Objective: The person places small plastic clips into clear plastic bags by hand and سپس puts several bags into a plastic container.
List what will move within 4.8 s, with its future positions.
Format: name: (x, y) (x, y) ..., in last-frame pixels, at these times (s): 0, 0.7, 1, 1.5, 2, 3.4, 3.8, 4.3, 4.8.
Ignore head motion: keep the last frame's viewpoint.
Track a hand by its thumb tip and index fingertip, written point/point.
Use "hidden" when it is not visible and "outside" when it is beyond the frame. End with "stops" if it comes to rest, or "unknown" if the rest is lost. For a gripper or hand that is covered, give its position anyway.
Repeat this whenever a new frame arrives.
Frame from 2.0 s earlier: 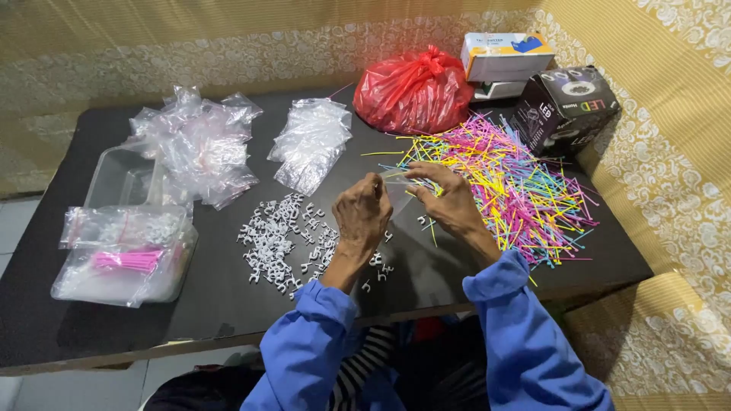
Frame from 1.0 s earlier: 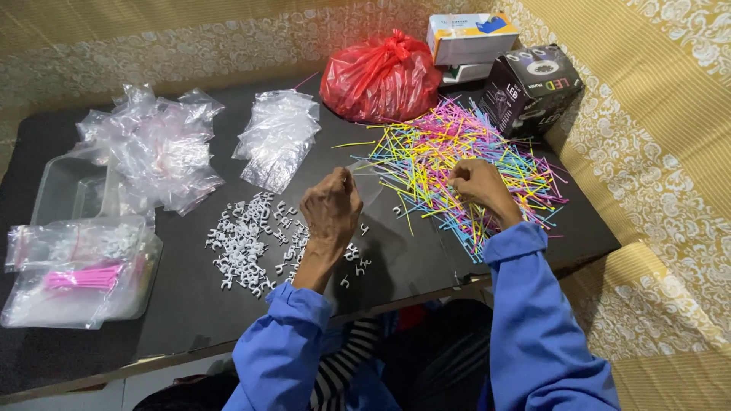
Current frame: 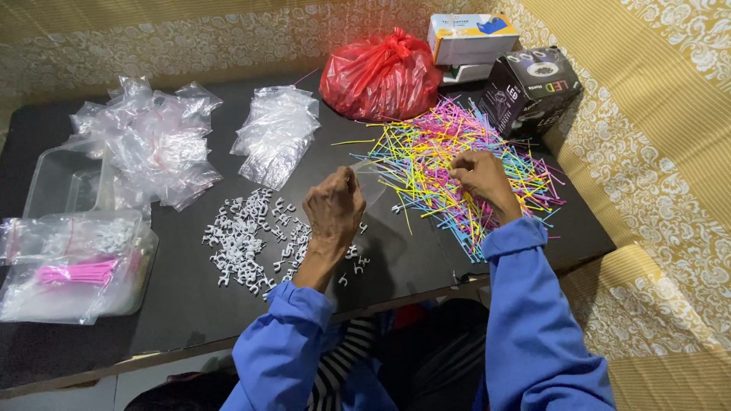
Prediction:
right hand: (453, 175)/(451, 167) (443, 185)/(444, 180) (450, 171)/(452, 163) (446, 178)/(440, 172) (436, 172)/(437, 168) (408, 165)/(405, 158) (435, 178)/(430, 179) (447, 162)/(440, 152) (459, 150)/(448, 148)

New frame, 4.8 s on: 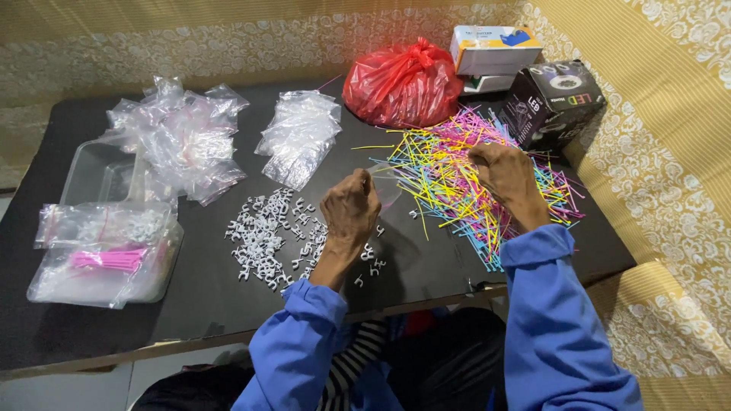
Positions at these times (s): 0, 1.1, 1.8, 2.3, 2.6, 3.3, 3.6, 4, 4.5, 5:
small clear plastic bag: (385, 186) (398, 189) (403, 194) (405, 195) (406, 195) (401, 193) stops
left hand: (366, 179)/(366, 191) (379, 183)/(380, 191) stops
right hand: (478, 159)/(468, 157) (459, 171)/(454, 162) (495, 187)/(489, 181) (502, 201)/(498, 201) (483, 195)/(473, 184) (487, 168)/(488, 162) (494, 160)/(495, 155) (482, 164)/(481, 157) (405, 186)/(394, 167) (484, 196)/(481, 192)

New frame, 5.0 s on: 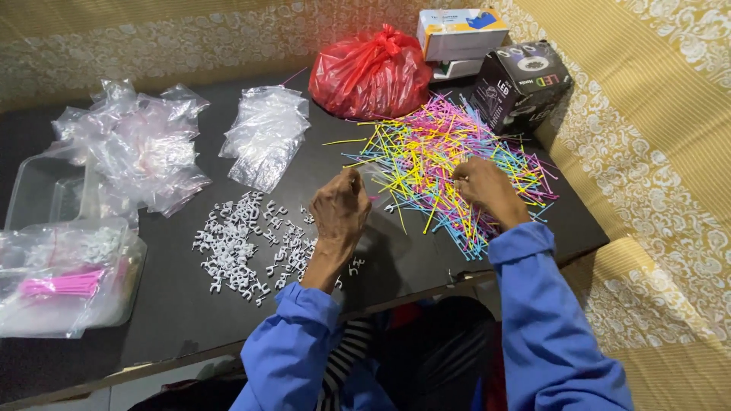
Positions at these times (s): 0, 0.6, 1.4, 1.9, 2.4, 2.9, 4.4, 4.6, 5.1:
right hand: (460, 184)/(456, 181) (447, 186)/(441, 182) (444, 171)/(439, 166) (442, 183)/(429, 174) (436, 162)/(435, 156) (395, 177)/(388, 180) (380, 184)/(376, 177) (409, 169)/(408, 161) (429, 182)/(428, 175)

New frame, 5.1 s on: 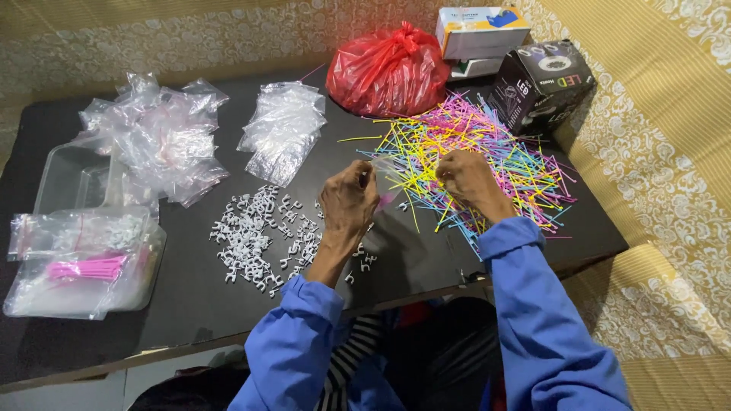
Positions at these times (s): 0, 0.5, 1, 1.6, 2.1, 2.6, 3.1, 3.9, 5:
right hand: (443, 181)/(443, 174) (454, 153)/(456, 146) (462, 147)/(468, 143) (424, 170)/(418, 166) (397, 174)/(388, 166) (465, 174)/(466, 175) (479, 177)/(481, 172) (484, 175)/(487, 167) (471, 182)/(467, 177)

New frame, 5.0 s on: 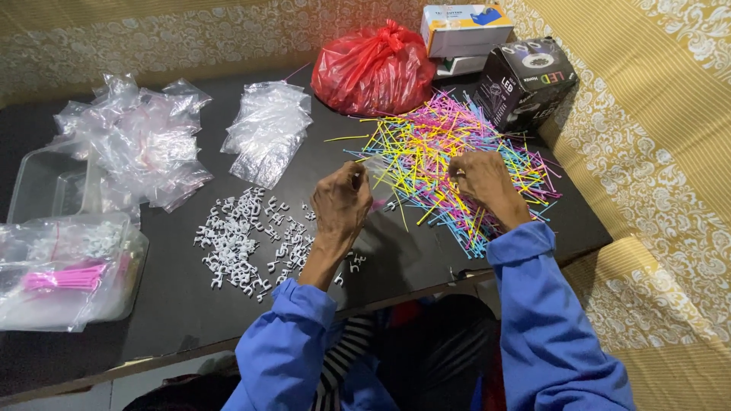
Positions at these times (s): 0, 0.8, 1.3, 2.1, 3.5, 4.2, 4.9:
small clear plastic bag: (378, 183) (378, 181) (375, 183) (374, 181) (369, 184) (337, 181) (263, 188)
bunch of pink plastic ties: (378, 204) (378, 203) (376, 203) (375, 202) (368, 207) (338, 203) (264, 202)
left hand: (362, 174)/(364, 176) (361, 173)/(361, 177) (360, 173)/(361, 175) (359, 171)/(359, 175) (355, 173)/(357, 176) (320, 178)/(321, 179) (240, 192)/(238, 192)
right hand: (457, 179)/(453, 173) (462, 183)/(460, 171) (459, 174)/(459, 172) (435, 176)/(432, 177) (376, 176)/(367, 165) (338, 196)/(340, 155) (279, 191)/(282, 157)

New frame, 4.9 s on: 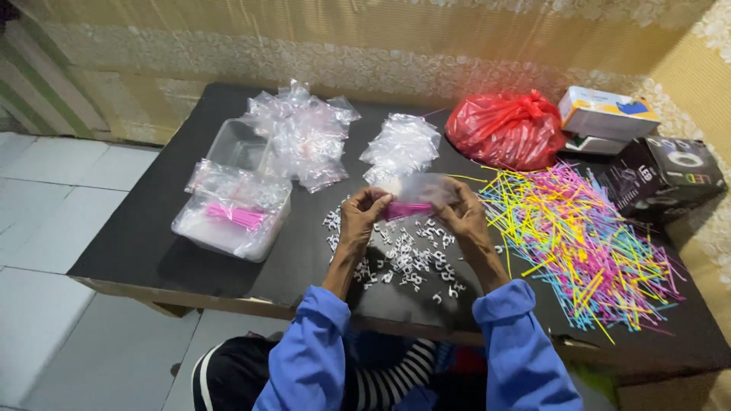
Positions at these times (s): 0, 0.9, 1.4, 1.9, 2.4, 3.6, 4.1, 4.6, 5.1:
small clear plastic bag: (411, 198) (404, 184) (404, 190) (409, 186) (409, 185) (415, 184) (416, 193) stops
bunch of pink plastic ties: (408, 209) (397, 196) (393, 202) (408, 192) (411, 195) (418, 193) (415, 202) stops
left hand: (390, 195)/(386, 194) (377, 179)/(377, 173) (380, 183)/(374, 176) (377, 178)/(379, 180) (380, 182)/(382, 181) (391, 198)/(382, 187) (390, 196)/(386, 188) (390, 197)/(385, 191) (397, 199)/(392, 193)
right hand: (428, 204)/(437, 177) (419, 183)/(415, 183) (408, 198)/(415, 179) (411, 195)/(425, 173) (415, 192)/(427, 179) (423, 188)/(434, 182) (430, 181)/(430, 183) (420, 190)/(420, 188) (424, 186)/(425, 185)

